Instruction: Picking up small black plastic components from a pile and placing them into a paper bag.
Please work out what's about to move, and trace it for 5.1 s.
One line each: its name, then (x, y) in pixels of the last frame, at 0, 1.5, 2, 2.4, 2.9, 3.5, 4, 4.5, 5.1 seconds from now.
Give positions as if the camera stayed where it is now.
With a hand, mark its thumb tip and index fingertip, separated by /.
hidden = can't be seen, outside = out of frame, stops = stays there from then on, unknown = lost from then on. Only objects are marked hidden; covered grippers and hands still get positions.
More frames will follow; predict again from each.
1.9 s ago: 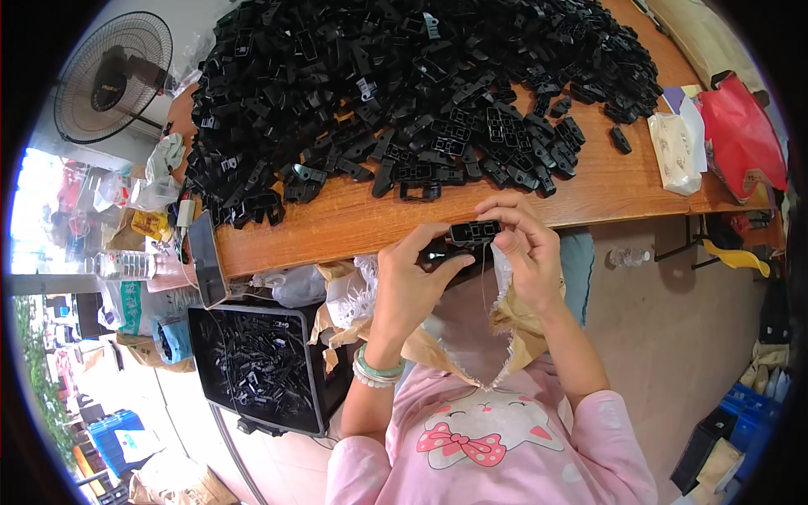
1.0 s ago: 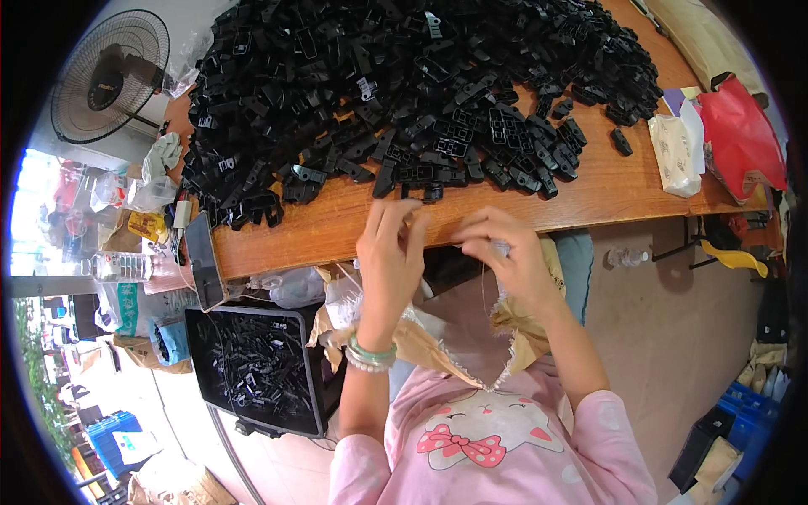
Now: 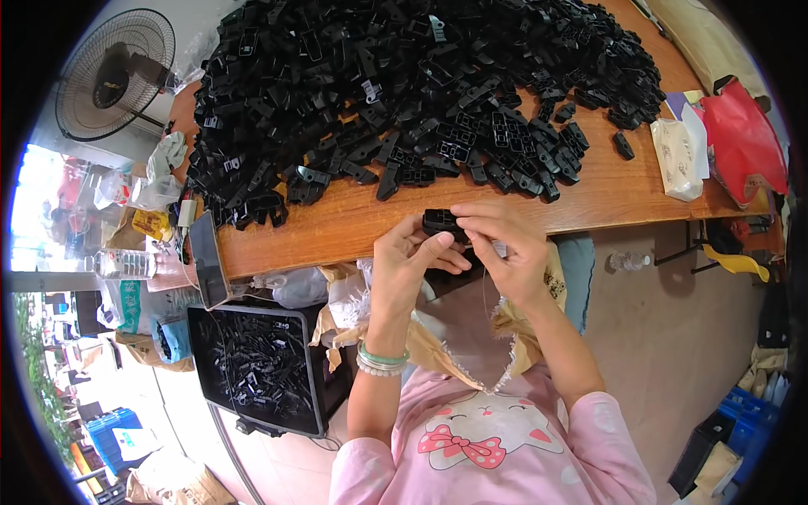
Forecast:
black plastic ribbed insert: hidden hidden hidden hidden hidden (471, 184) (460, 222) (451, 237) hidden
black plastic frame: hidden hidden hidden hidden hidden (362, 146) (450, 233) (442, 245) hidden
left hand: (447, 234)/(445, 220) (421, 232)/(416, 213) (432, 232)/(418, 206) (316, 149)/(294, 142) (374, 156)/(350, 144) (380, 144)/(359, 128) (456, 244)/(448, 215) (444, 247)/(438, 231) (356, 204)/(341, 204)
right hand: (471, 232)/(461, 217) (445, 228)/(429, 214) (444, 230)/(434, 206) (442, 233)/(435, 219) (426, 191)/(410, 170) (480, 193)/(473, 176) (470, 221)/(468, 209) (455, 239)/(455, 212) (446, 184)/(440, 165)

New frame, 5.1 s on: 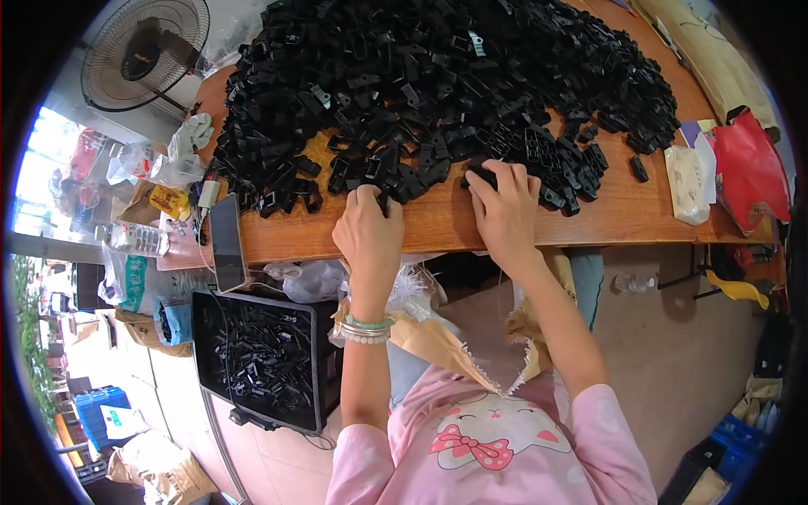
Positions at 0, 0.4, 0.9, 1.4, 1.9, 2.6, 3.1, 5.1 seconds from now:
black plastic frame: (383, 202) (406, 225) (437, 225) (468, 239) (479, 243) hidden hidden hidden
black plastic ribbed insert: (481, 177) (471, 197) (488, 216) (477, 231) (486, 237) hidden hidden hidden
black plastic frame: hidden hidden (435, 201) (435, 201) (435, 201) (430, 202) (466, 229) hidden
black plastic ribbed insert: hidden (483, 173) (483, 173) (483, 173) (483, 173) (478, 172) (480, 215) hidden
black plastic frame: hidden hidden hidden hidden hidden (445, 186) (445, 186) (442, 209)
left hand: (387, 201)/(373, 200) (410, 224)/(406, 207) (446, 232)/(439, 208) (474, 252)/(474, 230) (481, 254)/(475, 218) (429, 216)/(430, 194) (462, 239)/(457, 210) (450, 215)/(435, 194)
right hand: (476, 190)/(472, 172) (476, 204)/(476, 179) (491, 222)/(487, 205) (484, 236)/(484, 217) (492, 249)/(494, 219) (483, 184)/(476, 164) (488, 234)/(491, 218) (484, 209)/(482, 190)

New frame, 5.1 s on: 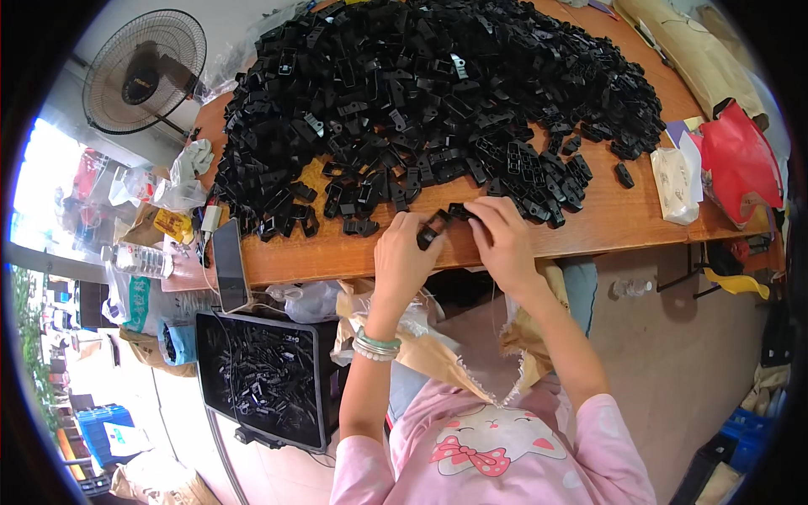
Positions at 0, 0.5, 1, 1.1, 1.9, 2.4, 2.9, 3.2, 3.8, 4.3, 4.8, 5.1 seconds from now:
black plastic frame: (432, 229) (448, 244) hidden hidden hidden hidden hidden hidden hidden hidden hidden hidden
black plastic ribbed insert: (462, 211) (459, 235) hidden hidden hidden hidden hidden hidden hidden hidden hidden hidden
black plastic frame: (360, 227) (360, 227) (366, 227) (361, 228) (342, 226) (346, 205) (338, 209) stops
black plastic frame: hidden hidden hidden hidden (509, 221) (436, 250) (411, 251) (436, 234) (449, 241) (455, 260) hidden hidden
black plastic ribbed insert: hidden hidden hidden hidden (487, 194) (487, 194) (487, 194) (487, 194) (480, 211) (464, 253) hidden hidden
black plastic frame: hidden hidden hidden hidden hidden (382, 204) (394, 214) (396, 214) (456, 219) (456, 219) (461, 218) (447, 226)
left hand: (440, 234)/(425, 214) (455, 250)/(450, 226) (382, 227)/(369, 227) (377, 225)/(355, 223) (362, 227)/(326, 213) (384, 198)/(363, 215) (387, 208)/(383, 205) (381, 203)/(391, 208) (444, 243)/(444, 230) (460, 264)/(450, 244) (452, 225)/(449, 209) (451, 231)/(439, 216)
right hand: (472, 226)/(468, 209) (469, 245)/(462, 222) (510, 249)/(509, 236) (518, 222)/(521, 209) (507, 230)/(511, 210) (441, 258)/(438, 238) (419, 259)/(414, 242) (447, 249)/(442, 228) (479, 226)/(478, 208) (472, 256)/(465, 243) (490, 215)/(495, 215) (490, 199)/(504, 203)

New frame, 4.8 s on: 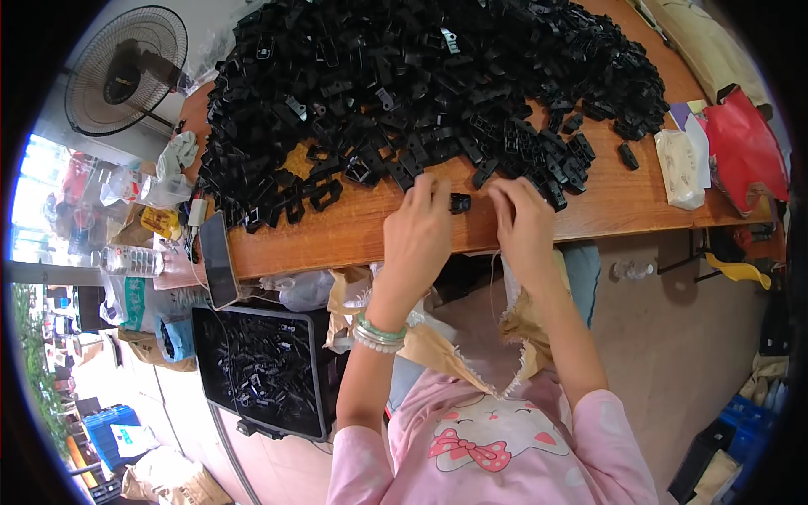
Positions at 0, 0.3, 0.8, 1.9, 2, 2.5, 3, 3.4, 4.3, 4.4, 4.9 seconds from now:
black plastic frame: (454, 202) (440, 211) (449, 221) hidden hidden hidden hidden hidden hidden hidden hidden
black plastic ribbed insert: (485, 173) (493, 181) (461, 220) hidden hidden hidden hidden hidden hidden hidden hidden
black plastic frame: hidden hidden hidden (380, 177) (387, 183) (416, 219) (430, 244) (440, 244) hidden hidden hidden
black plastic ribbed insert: hidden hidden hidden hidden hidden (475, 206) (466, 200) (449, 236) hidden hidden hidden
black plastic frame: hidden hidden hidden hidden hidden hidden (387, 195) (387, 195) (390, 197) (407, 209) (380, 216)
left hand: (445, 209)/(441, 192) (444, 215)/(431, 200) (456, 233)/(447, 213) (396, 172)/(370, 178) (400, 178)/(378, 184) (413, 209)/(405, 204) (426, 244)/(421, 233) (442, 253)/(435, 235) (391, 213)/(393, 202) (405, 222)/(405, 213) (392, 229)/(379, 220)
right hand: (486, 198)/(491, 198) (485, 181)/(501, 185) (471, 232)/(474, 214) (475, 156)/(480, 126) (475, 163)/(479, 134) (478, 218)/(478, 190) (482, 210)/(472, 191) (462, 251)/(455, 228) (496, 215)/(493, 194) (450, 233)/(442, 207) (518, 198)/(528, 181)

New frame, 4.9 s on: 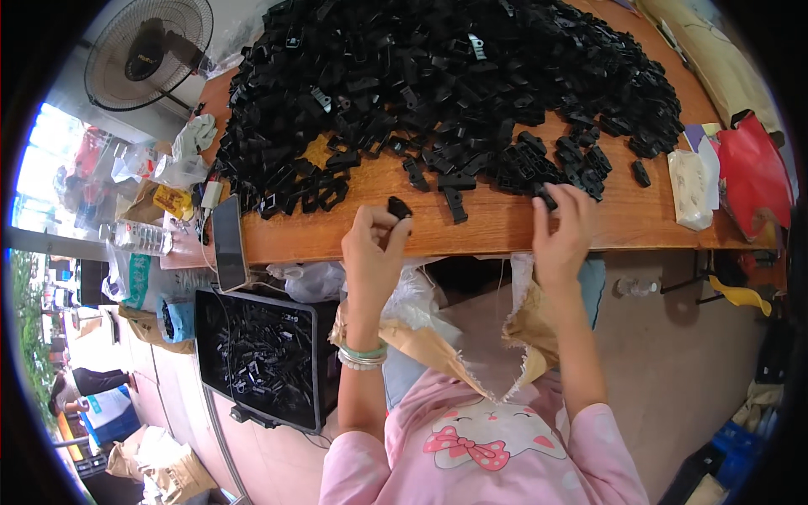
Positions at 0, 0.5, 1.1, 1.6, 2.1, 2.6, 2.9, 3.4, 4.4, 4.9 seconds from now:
black plastic frame: (399, 210) (466, 231) (498, 229) hidden hidden hidden hidden hidden hidden hidden
left hand: (410, 224)/(397, 213) (483, 243)/(478, 225) (500, 246)/(491, 226) (472, 215)/(469, 220) (491, 206)/(465, 179) (481, 196)/(457, 178) (469, 190)/(449, 181) (465, 189)/(449, 186) (471, 190)/(460, 194) (471, 187)/(462, 194)
right hand: (535, 204)/(546, 189) (544, 214)/(548, 203) (526, 226)/(517, 207) (540, 192)/(538, 172) (539, 175)/(541, 155) (543, 175)/(538, 153) (543, 176)/(531, 153) (540, 178)/(536, 162) (537, 181)/(532, 166) (540, 181)/(538, 168)

